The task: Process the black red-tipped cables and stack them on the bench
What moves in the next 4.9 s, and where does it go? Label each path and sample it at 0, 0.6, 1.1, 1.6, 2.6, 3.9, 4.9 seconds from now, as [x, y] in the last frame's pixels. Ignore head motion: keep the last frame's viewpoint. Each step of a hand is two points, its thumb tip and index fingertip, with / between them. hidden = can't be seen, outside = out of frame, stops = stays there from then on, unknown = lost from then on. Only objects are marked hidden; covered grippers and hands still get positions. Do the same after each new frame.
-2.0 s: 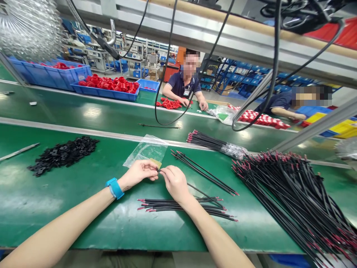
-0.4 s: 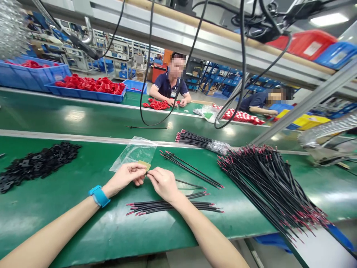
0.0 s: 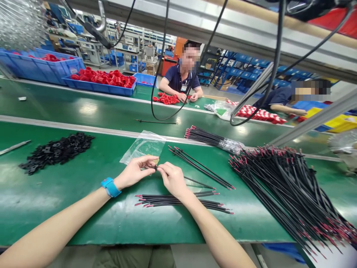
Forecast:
black red-tipped cable: [185, 178] [193, 169] hidden hidden hidden hidden hidden
black red-tipped cable: hidden hidden hidden [177, 200] [182, 176] [187, 178] [185, 177]
small black plastic clip: [156, 167] [170, 157] hidden hidden hidden hidden hidden
small black plastic clip: hidden hidden hidden hidden hidden [149, 156] [156, 168]
left hand: [156, 170]/[159, 159] [134, 147]/[135, 140] [95, 142]/[95, 140] [99, 141]/[100, 138] [112, 138]/[112, 136] [148, 156]/[150, 153] [157, 170]/[157, 167]
right hand: [160, 168]/[157, 170] [172, 159]/[171, 158] [164, 174]/[169, 173] [155, 203]/[158, 198] [159, 168]/[157, 169] [165, 165]/[162, 165] [160, 168]/[158, 173]

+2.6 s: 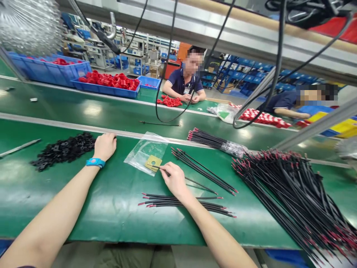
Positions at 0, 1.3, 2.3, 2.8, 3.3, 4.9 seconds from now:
black red-tipped cable: [185, 178] [190, 180] [188, 179] [189, 179] [191, 171] [200, 175]
small black plastic clip: hidden [153, 157] [160, 168] [160, 168] [168, 160] hidden
left hand: [117, 139]/[117, 137] [152, 156]/[154, 154] [160, 171]/[161, 168] [159, 171]/[162, 158] [152, 160]/[154, 148] unknown
right hand: [162, 169]/[160, 169] [168, 166]/[165, 166] [163, 169]/[161, 174] [164, 170]/[162, 173] [171, 163]/[170, 163] [174, 165]/[178, 163]

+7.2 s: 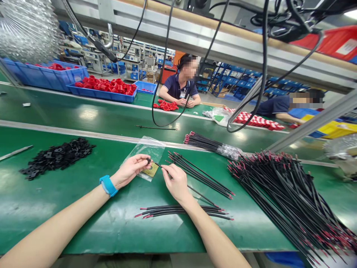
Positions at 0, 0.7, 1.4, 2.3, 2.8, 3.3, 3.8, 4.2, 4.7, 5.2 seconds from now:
black red-tipped cable: [187, 186] [188, 184] [184, 189] [183, 188] [186, 181] [199, 177] hidden hidden hidden hidden
black red-tipped cable: hidden hidden hidden hidden hidden hidden [179, 208] [183, 198] [186, 185] [187, 190]
small black plastic clip: [149, 161] [154, 169] [157, 173] [155, 174] [157, 172] [175, 160] hidden hidden hidden hidden
small black plastic clip: hidden hidden hidden hidden hidden hidden hidden hidden [113, 142] [143, 155]
left hand: [149, 162]/[150, 158] [154, 172]/[154, 169] [156, 176]/[157, 171] [156, 177]/[158, 173] [155, 177]/[158, 164] [121, 148]/[121, 144] [100, 146]/[100, 146] [111, 145]/[110, 143] [116, 146]/[115, 141] [144, 158]/[145, 153]
right hand: [164, 170]/[161, 168] [163, 173]/[162, 173] [159, 174]/[157, 181] [158, 175]/[156, 181] [160, 175]/[160, 175] [176, 161]/[177, 156] [152, 215]/[155, 206] [156, 190]/[156, 190] [159, 175]/[156, 173] [163, 172]/[159, 170]

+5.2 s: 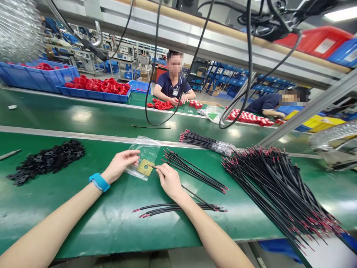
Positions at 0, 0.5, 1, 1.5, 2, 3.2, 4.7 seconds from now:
black red-tipped cable: [182, 186] [182, 187] [184, 180] [182, 189] [181, 181] [182, 175] [196, 179]
small black plastic clip: [138, 154] [145, 163] [149, 167] [152, 174] [152, 170] [151, 169] hidden
left hand: [139, 157]/[139, 152] [144, 164]/[148, 159] [149, 169]/[150, 162] [151, 176]/[155, 174] [150, 173]/[152, 170] [150, 172]/[152, 157] [86, 147]/[85, 150]
right hand: [158, 170]/[154, 168] [157, 170]/[153, 169] [156, 172]/[153, 169] [154, 173]/[152, 180] [156, 172]/[154, 174] [155, 173]/[153, 172] [159, 180]/[162, 177]

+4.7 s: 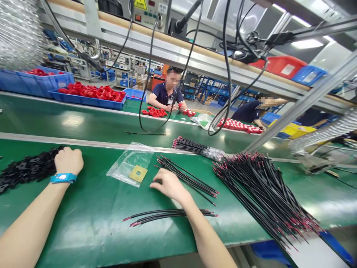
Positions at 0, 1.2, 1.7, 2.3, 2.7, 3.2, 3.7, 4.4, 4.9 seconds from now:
black red-tipped cable: hidden [174, 193] [173, 188] [174, 193] [174, 190] [172, 190] [172, 195] [181, 179] [184, 178]
small black plastic clip: hidden hidden hidden [134, 163] [138, 168] [142, 177] [144, 176] [157, 169] hidden
left hand: [77, 153]/[75, 156] [104, 159]/[105, 156] [106, 158]/[106, 160] [132, 165]/[137, 161] [138, 169]/[142, 166] [142, 178]/[147, 175] [141, 178]/[146, 164] [137, 172]/[140, 160] [132, 167]/[135, 162]
right hand: [151, 186]/[154, 183] [148, 178]/[146, 178] [149, 179]/[148, 179] [151, 174]/[148, 176] [151, 175]/[148, 175] [149, 178]/[147, 181] [146, 177]/[143, 182] [159, 170]/[159, 173] [167, 165]/[166, 166]

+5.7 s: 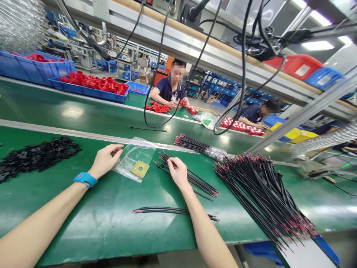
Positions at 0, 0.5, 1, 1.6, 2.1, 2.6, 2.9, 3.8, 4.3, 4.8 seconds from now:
black red-tipped cable: [176, 209] [176, 209] [177, 208] [176, 207] [177, 189] [178, 189] [177, 189] [177, 192] [176, 186] [176, 185]
small black plastic clip: hidden hidden hidden hidden hidden [131, 155] [141, 163] [149, 177] [148, 173] [148, 174]
left hand: [122, 151]/[123, 147] [82, 149]/[80, 150] [97, 146]/[94, 149] [103, 148]/[104, 145] [110, 146]/[111, 140] [132, 155]/[133, 152] [141, 164]/[145, 161] [146, 179]/[155, 172] [145, 174]/[148, 158] [144, 175]/[149, 160]
right hand: [170, 161]/[168, 161] [149, 198]/[152, 189] [152, 200]/[152, 201] [151, 205]/[151, 204] [151, 175]/[147, 173] [155, 171]/[150, 169] [155, 170]/[150, 168] [149, 176]/[148, 180] [152, 174]/[148, 175] [151, 174]/[148, 179]

